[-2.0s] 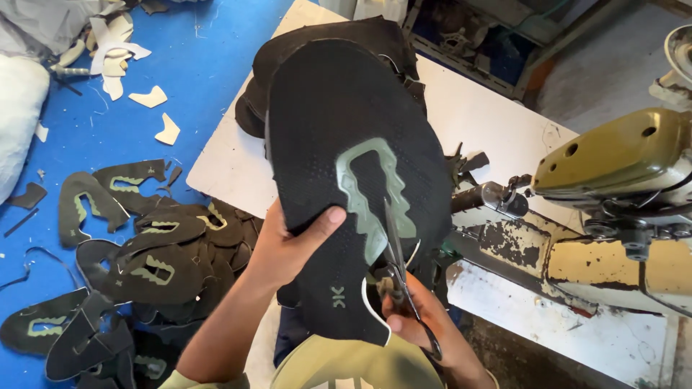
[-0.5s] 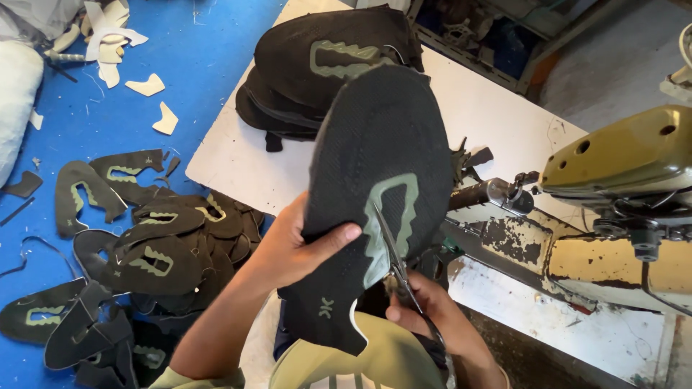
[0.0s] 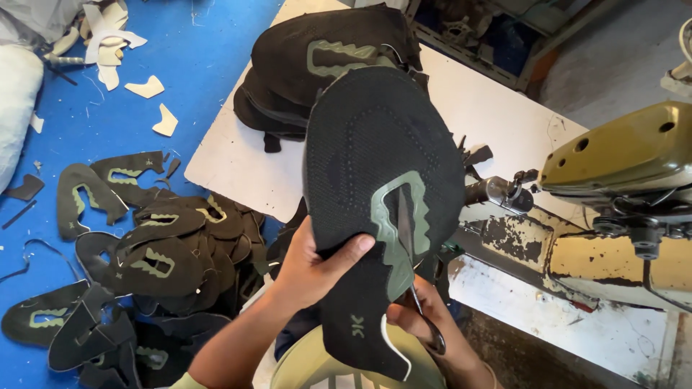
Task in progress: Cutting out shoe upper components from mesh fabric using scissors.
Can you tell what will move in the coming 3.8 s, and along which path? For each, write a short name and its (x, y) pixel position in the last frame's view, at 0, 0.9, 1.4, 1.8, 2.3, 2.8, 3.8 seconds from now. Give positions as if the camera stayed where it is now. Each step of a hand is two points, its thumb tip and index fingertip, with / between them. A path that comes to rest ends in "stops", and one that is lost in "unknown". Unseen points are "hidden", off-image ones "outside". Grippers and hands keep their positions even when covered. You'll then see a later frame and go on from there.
metal scissors with black handles: (412, 276) (403, 279) (413, 277) (416, 267) (409, 267) (401, 273) (411, 241)
black mesh shoe upper with green trim: (381, 205) (381, 217) (384, 223) (392, 219) (395, 224) (381, 224) (387, 217)
left hand: (365, 243)/(362, 221) (357, 233)/(359, 190) (369, 241)/(369, 201) (361, 233)/(363, 203) (357, 226)/(357, 189) (352, 224)/(350, 189) (357, 230)/(346, 170)
right hand: (394, 309)/(380, 283) (391, 315)/(389, 303) (397, 311)/(380, 258) (410, 314)/(391, 274) (399, 309)/(386, 283) (399, 318)/(376, 260) (398, 278)/(381, 250)

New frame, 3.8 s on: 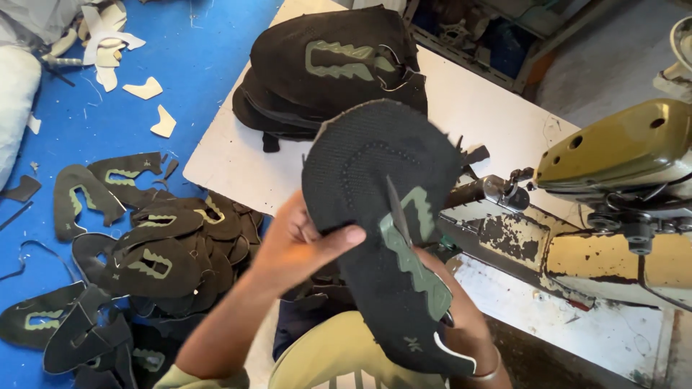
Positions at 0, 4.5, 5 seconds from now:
black mesh shoe upper with green trim: (384, 216) (367, 223) (380, 239)
left hand: (355, 229)/(343, 169) (355, 221)/(357, 205) (369, 240)/(370, 228)

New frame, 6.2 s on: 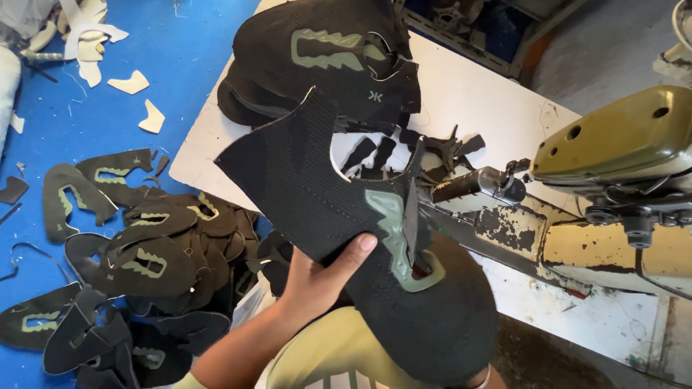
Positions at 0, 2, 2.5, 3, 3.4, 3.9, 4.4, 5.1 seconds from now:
metal scissors with black handles: (412, 249) hidden hidden (398, 238) (380, 234) (405, 248) (414, 257) (411, 259)
black mesh shoe upper with green trim: (378, 243) (392, 261) (377, 262) (369, 262) (361, 250) (145, 265) (183, 258) (183, 258)
black mesh shoe upper with green trim: (324, 49) (324, 49) (324, 49) (324, 49) (324, 49) (324, 49) (324, 49) (346, 79)
stack of black shoe uppers: (297, 86) (297, 86) (297, 86) (297, 86) (297, 86) (297, 86) (297, 86) (348, 95)
left hand: (370, 242)/(373, 227) (366, 231)/(367, 225) (349, 223)/(347, 218) (343, 226)/(338, 220) (327, 226)/(324, 216) (107, 278)/(59, 264) (356, 67)/(311, 22) (331, 110)/(344, 78)

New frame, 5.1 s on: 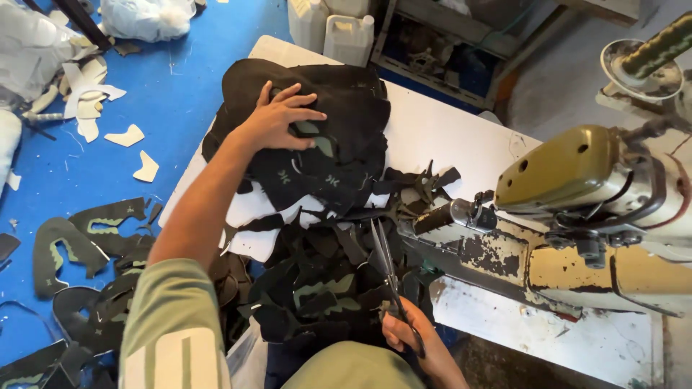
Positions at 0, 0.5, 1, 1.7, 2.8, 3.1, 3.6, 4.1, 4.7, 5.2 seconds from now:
metal scissors with black handles: (393, 285) (375, 283) (400, 276) (396, 327) (395, 291) (396, 272) (385, 293) (383, 299) (378, 306) (375, 312)
black mesh shoe upper with green trim: (308, 128) (286, 126) (254, 139) (292, 200) (305, 217) (323, 231) (320, 229) (308, 235) (317, 238) (298, 252)
stack of black shoe uppers: (314, 140) (273, 144) stops
left hand: (311, 147)/(321, 117) (283, 136)/(219, 115) (274, 160)/(269, 136) (323, 245)/(317, 225) (328, 253)/(327, 236) (340, 271)/(341, 256) (317, 260)/(316, 237) (315, 264)/(315, 242) (319, 269)/(322, 247) (302, 259)/(295, 221)
right hand: (385, 314)/(382, 315) (372, 313)/(384, 309) (389, 307)/(391, 317) (372, 332)/(361, 292) (367, 317)/(366, 280) (369, 306)/(361, 289) (374, 329)/(357, 314) (371, 337)/(364, 325) (367, 352)/(363, 337) (367, 353)/(378, 354)

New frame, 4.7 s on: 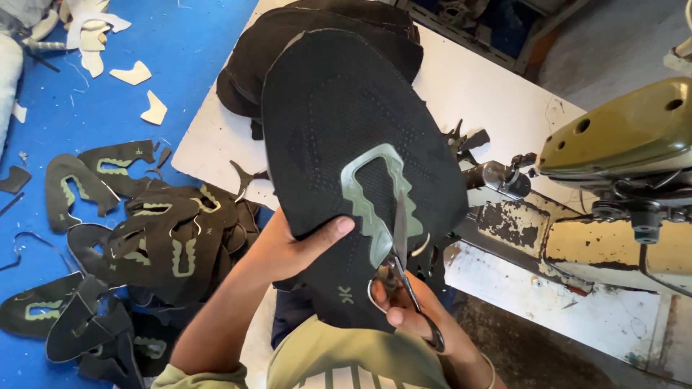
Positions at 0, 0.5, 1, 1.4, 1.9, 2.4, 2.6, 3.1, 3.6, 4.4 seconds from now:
black mesh shoe upper with green trim: (359, 184) (355, 193) (367, 204) (377, 215) (376, 205) (376, 204) (378, 215) (376, 215) (381, 209) (383, 217)
left hand: (343, 225)/(346, 202) (327, 212)/(320, 171) (339, 229)/(342, 191) (351, 241)/(355, 198) (357, 237)/(353, 207) (339, 218)/(337, 181) (351, 228)/(351, 193) (352, 233)/(353, 202) (359, 232)/(357, 184) (353, 221)/(352, 176)
right hand: (386, 312)/(381, 297) (382, 314)/(393, 315) (380, 313)/(391, 311) (385, 320)/(379, 293) (390, 307)/(381, 290) (386, 309)/(394, 312) (386, 313)/(385, 298) (390, 309)/(375, 281) (396, 307)/(375, 258) (402, 310)/(382, 270)

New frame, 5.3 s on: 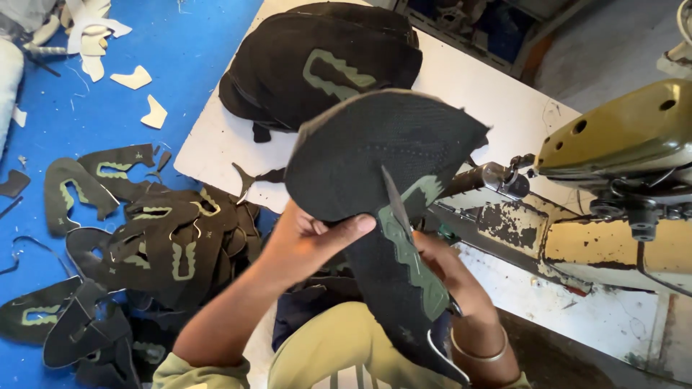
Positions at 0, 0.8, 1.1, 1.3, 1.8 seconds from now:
metal scissors with black handles: (411, 238) (410, 209) (415, 218) (399, 230) (397, 233)
black mesh shoe upper with green trim: (389, 211) (396, 212) (403, 217) (392, 224) (403, 233)
left hand: (361, 225)/(364, 187) (362, 239)/(361, 196) (373, 256)/(371, 229) (328, 235)/(327, 178) (350, 242)/(354, 207)
right hand: (413, 287)/(390, 239) (400, 306)/(388, 285) (399, 300)/(393, 295) (397, 289)/(388, 266) (390, 309)/(388, 277)

